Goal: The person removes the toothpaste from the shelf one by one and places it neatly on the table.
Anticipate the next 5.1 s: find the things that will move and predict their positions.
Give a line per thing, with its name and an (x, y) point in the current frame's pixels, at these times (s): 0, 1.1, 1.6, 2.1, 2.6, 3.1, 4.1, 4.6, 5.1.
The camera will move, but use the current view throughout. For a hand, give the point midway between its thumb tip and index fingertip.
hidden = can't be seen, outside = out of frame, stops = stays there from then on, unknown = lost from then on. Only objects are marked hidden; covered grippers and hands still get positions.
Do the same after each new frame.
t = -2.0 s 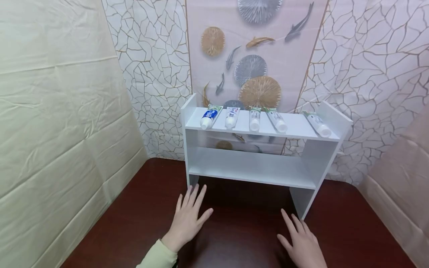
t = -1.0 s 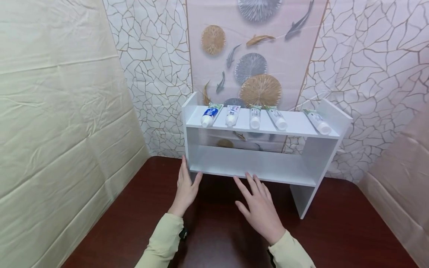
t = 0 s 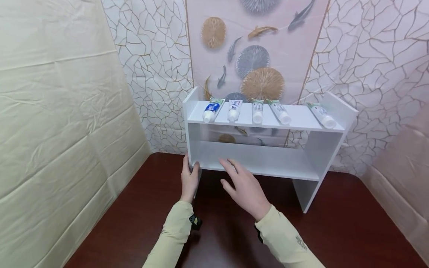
blue and green Crest toothpaste tube: (212, 110) (213, 108) (212, 110) (216, 114) (217, 117) (218, 125) (227, 170) (233, 201) (231, 219)
right hand: (224, 170) (209, 117) (212, 117) (216, 123) (217, 129) (221, 138) (236, 179) (241, 204) (237, 220)

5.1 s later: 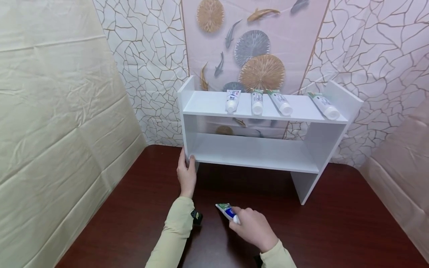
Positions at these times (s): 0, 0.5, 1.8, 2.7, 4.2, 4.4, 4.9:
blue and green Crest toothpaste tube: (229, 214) (224, 213) (221, 214) (220, 221) stops
white toothpaste tube with blue lettering: (232, 100) (232, 100) (232, 100) (232, 100) (227, 106) (228, 107) (229, 111)
right hand: (235, 215) (228, 218) (224, 224) (227, 159) (234, 114) (233, 114) (234, 117)

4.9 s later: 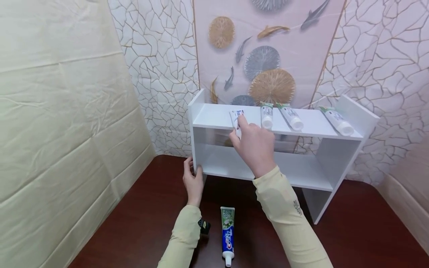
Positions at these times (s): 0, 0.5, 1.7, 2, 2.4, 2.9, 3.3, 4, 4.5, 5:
white toothpaste tube with blue lettering: (238, 123) (241, 129) (259, 179) (258, 210) (267, 228) (257, 234) (256, 236) (254, 239) stops
right hand: (243, 129) (248, 140) (265, 184) (266, 208) (271, 224) (259, 245) (256, 249) (258, 221) (273, 144) (266, 121)

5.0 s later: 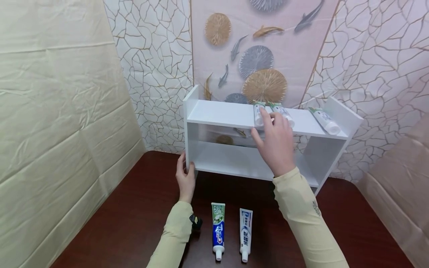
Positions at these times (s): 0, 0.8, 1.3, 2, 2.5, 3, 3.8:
white toothpaste tube with green end: (258, 114) (259, 117) (263, 120) (267, 125) (271, 134) (276, 149) (277, 201)
right hand: (260, 119) (264, 122) (270, 128) (274, 135) (277, 150) (283, 166) (287, 200)

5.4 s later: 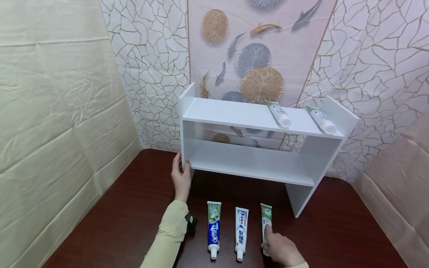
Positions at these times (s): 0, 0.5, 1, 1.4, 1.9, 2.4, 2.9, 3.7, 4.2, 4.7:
white toothpaste tube with green end: (279, 114) (279, 114) (279, 114) (279, 114) (279, 120) (281, 122) (284, 125) (290, 134) (296, 149) (302, 173)
right hand: (266, 237) (270, 223) (289, 150) (280, 115) (284, 123) (290, 127) (291, 131) (296, 144) (300, 161) (309, 186)

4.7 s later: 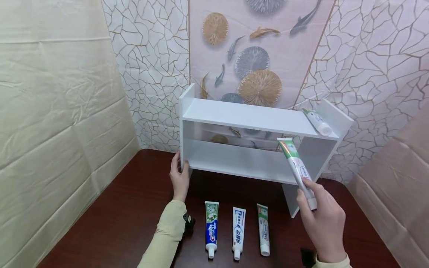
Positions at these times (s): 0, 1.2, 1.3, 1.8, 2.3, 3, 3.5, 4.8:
white toothpaste tube with green end: (299, 172) (288, 226) (286, 226) (283, 227) (282, 231) stops
right hand: (306, 185) (292, 228) (290, 230) (286, 234) (285, 238) (288, 216) (315, 136) (327, 130)

